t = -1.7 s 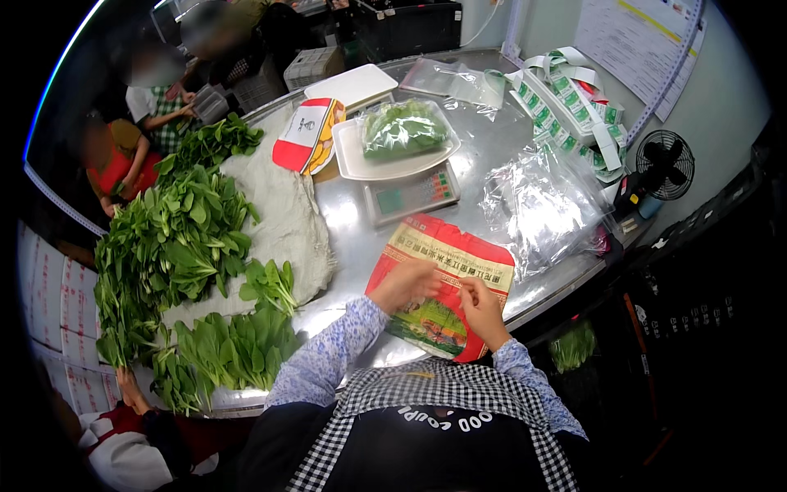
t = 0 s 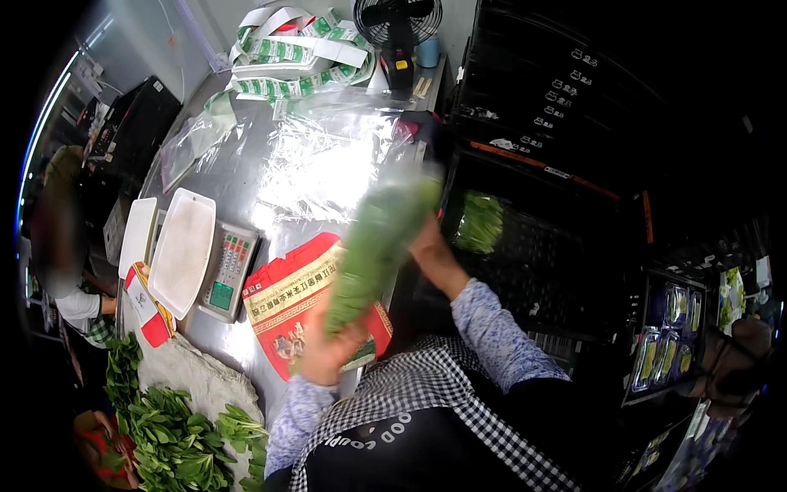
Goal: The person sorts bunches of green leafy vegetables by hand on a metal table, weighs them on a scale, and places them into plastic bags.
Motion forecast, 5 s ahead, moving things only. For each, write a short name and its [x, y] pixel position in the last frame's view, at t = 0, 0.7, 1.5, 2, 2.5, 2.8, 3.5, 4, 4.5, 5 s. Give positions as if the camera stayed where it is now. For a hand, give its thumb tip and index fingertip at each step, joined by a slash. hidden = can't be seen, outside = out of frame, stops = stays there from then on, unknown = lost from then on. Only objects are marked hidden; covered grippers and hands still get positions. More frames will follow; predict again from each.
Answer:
clear plastic bag of greens: [379, 252] [535, 249] [496, 242] hidden hidden hidden hidden hidden hidden hidden
red printed packaging sheet: [307, 307] [307, 307] [310, 325] [305, 324] [292, 342] stops
bunch of leafy greens: [282, 467] [282, 467] [282, 467] [282, 467] [282, 467] [287, 455] [272, 454] [271, 459] [275, 455] [271, 452]
left hand: [330, 284]/[350, 278] [375, 308]/[383, 305] [337, 367]/[314, 361] [311, 370]/[292, 355] outside outside [285, 488]/[280, 485] [301, 490]/outside outside [304, 477]/[294, 489]
right hand: [406, 250]/[409, 212] [549, 242]/[563, 249] [358, 259]/[353, 245] [361, 327]/[346, 312] [327, 431]/[324, 422] [307, 467]/[301, 453] [287, 465]/[278, 455] [286, 461]/[274, 445] [285, 442]/[281, 436] [283, 452]/[277, 443]

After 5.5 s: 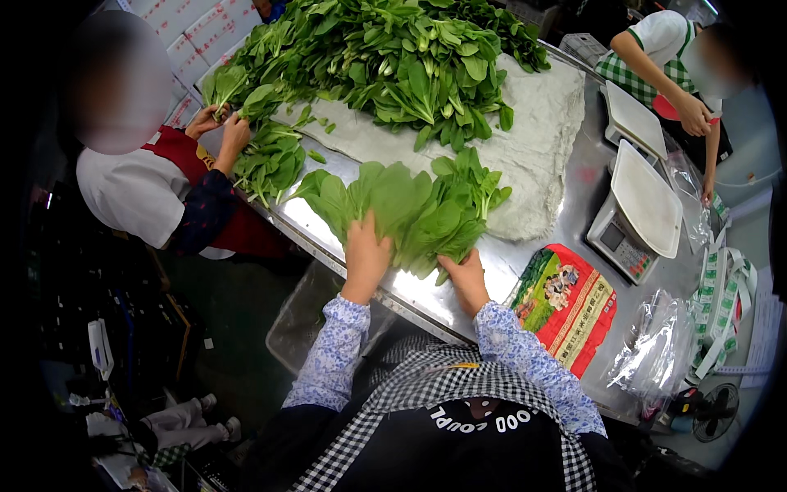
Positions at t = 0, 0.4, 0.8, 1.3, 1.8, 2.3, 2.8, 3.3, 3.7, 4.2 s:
bunch of leafy greens: [443, 231] [442, 233] [452, 236] [455, 232] [446, 224] [428, 209] [468, 191] [514, 194] [529, 223] [456, 226]
small green leaf: hidden hidden hidden hidden hidden hidden hidden hidden [422, 153] [259, 291]
left hand: [389, 241]/[370, 212] [402, 274]/[393, 268] [409, 257]/[405, 253] [415, 255]/[404, 249] [410, 245]/[402, 243] [409, 242]/[405, 236] [428, 240]/[425, 236] [454, 227]/[454, 220] [440, 216]/[444, 217] [302, 307]/[293, 304]
right hand: [442, 257]/[456, 243] [442, 262]/[464, 245] [454, 275]/[470, 290] [434, 276]/[437, 283] [429, 266]/[429, 275] [421, 253]/[421, 261] [441, 236]/[440, 233] [471, 232]/[473, 221] [478, 239]/[480, 229] [425, 266]/[432, 268]

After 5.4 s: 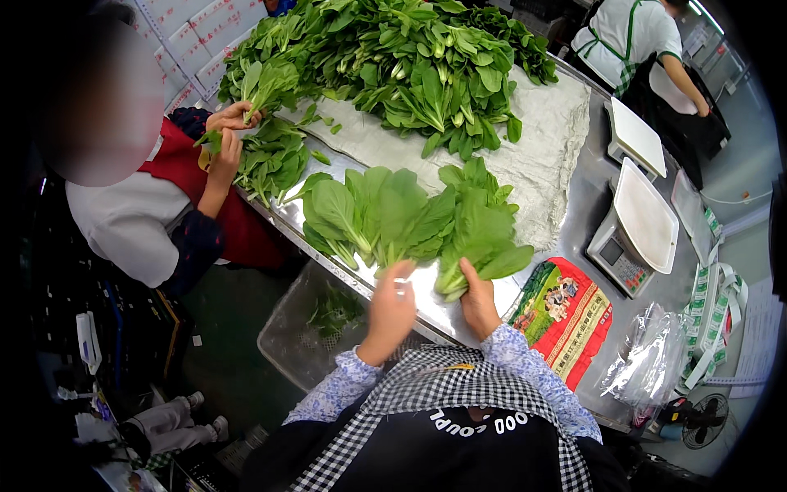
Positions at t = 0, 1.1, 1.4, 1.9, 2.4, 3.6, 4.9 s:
bunch of leafy greens: [480, 246] [563, 270] [539, 254] [495, 231] [467, 223] [464, 210] [518, 231]
large veined green leaf: hidden hidden hidden [461, 202] [437, 199] [425, 196] [395, 169]
left hand: [411, 287]/[403, 262] [523, 304]/[515, 283] [501, 287]/[491, 272] [462, 279]/[453, 266] [443, 255]/[433, 243] [446, 247]/[441, 235] [411, 234]/[400, 220]
right hand: [465, 262]/[463, 255] [532, 300]/[530, 288] [528, 278]/[520, 263] [476, 276]/[476, 252] [468, 251]/[458, 239] [492, 236]/[478, 224] [512, 252]/[504, 237]

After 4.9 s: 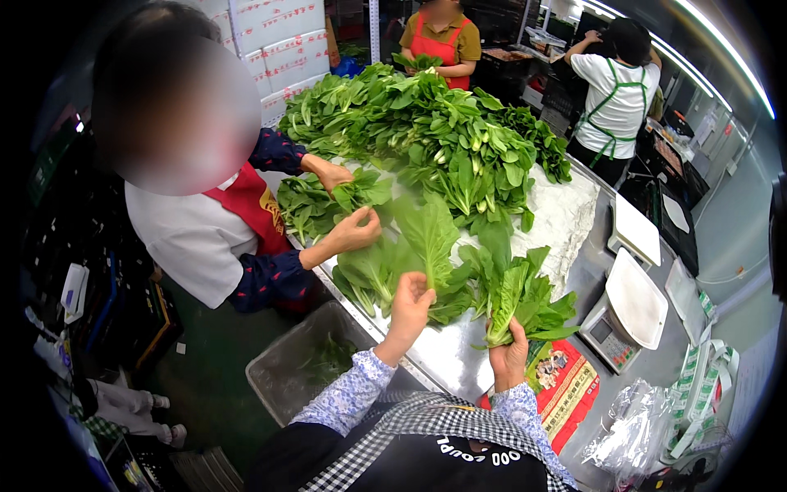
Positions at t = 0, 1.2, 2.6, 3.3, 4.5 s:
bunch of leafy greens: [520, 299] [508, 305] [634, 294] [642, 299] [642, 299]
large veined green leaf: [429, 236] [399, 201] [349, 252] [326, 276] hidden
left hand: [432, 292]/[425, 278] [390, 262]/[398, 251] [318, 293]/[330, 280] [338, 329]/[339, 309] [376, 346]/[380, 339]
right hand: [513, 320]/[507, 307] [507, 329]/[498, 320] [649, 302]/[656, 315] [606, 322]/[602, 320] [429, 319]/[436, 319]

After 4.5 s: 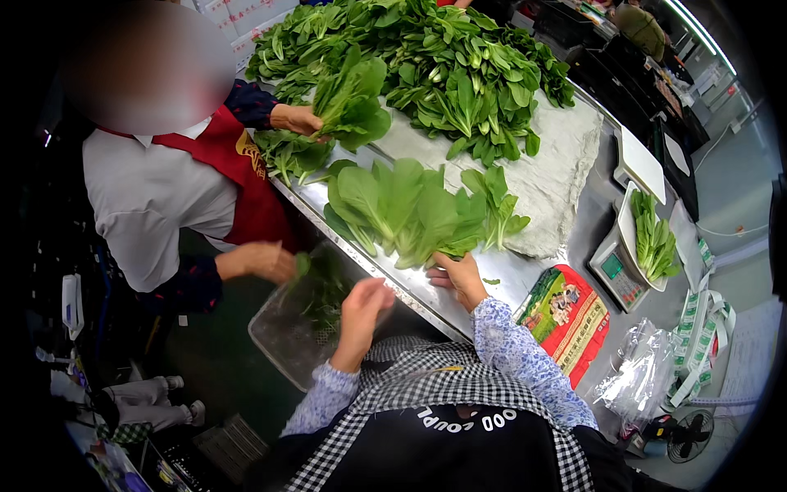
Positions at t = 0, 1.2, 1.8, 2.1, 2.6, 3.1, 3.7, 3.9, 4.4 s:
bunch of leafy greens: [443, 225] [484, 249] [483, 250] [492, 258] [504, 252] [548, 240] [601, 239] [661, 256] [667, 270]
left hand: [381, 290]/[384, 281] [437, 265]/[431, 250] [443, 267]/[439, 257] [459, 289]/[463, 280] [464, 294]/[457, 286] [493, 273]/[489, 265] [368, 306]/[363, 291] [422, 297]/[422, 288] [625, 270]/[629, 242]
right hand: [436, 255]/[441, 253] [470, 286]/[459, 273] [479, 290]/[463, 276] [478, 292]/[463, 278] [481, 294]/[479, 268] [530, 264]/[514, 244] [588, 277]/[586, 255] [632, 288]/[627, 269] [639, 300]/[629, 285]

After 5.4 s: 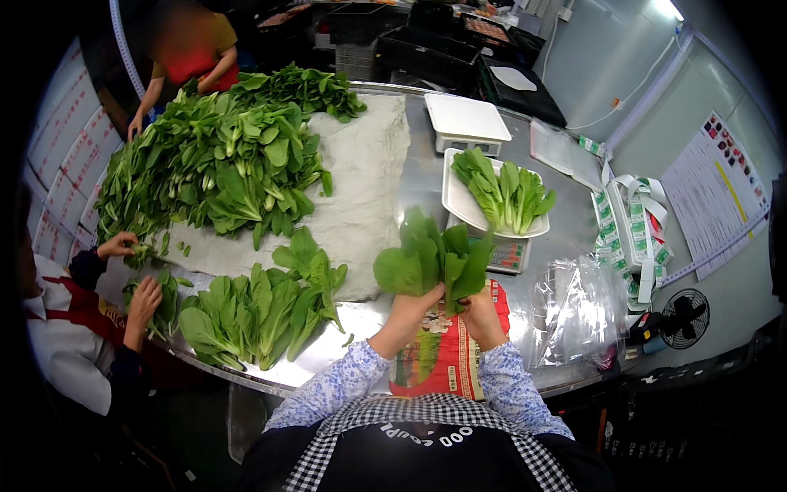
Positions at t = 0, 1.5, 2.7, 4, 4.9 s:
bunch of leafy greens: [437, 262] [408, 256] [278, 327] [211, 379] [221, 357]
left hand: [440, 286]/[441, 272] [394, 294]/[402, 279] [289, 358]/[294, 331] [199, 415]/[193, 397] [262, 374]/[264, 367]
right hand: [459, 291]/[452, 274] [436, 287]/[420, 286] [297, 370]/[294, 352] [235, 407]/[224, 397] [336, 350]/[344, 336]

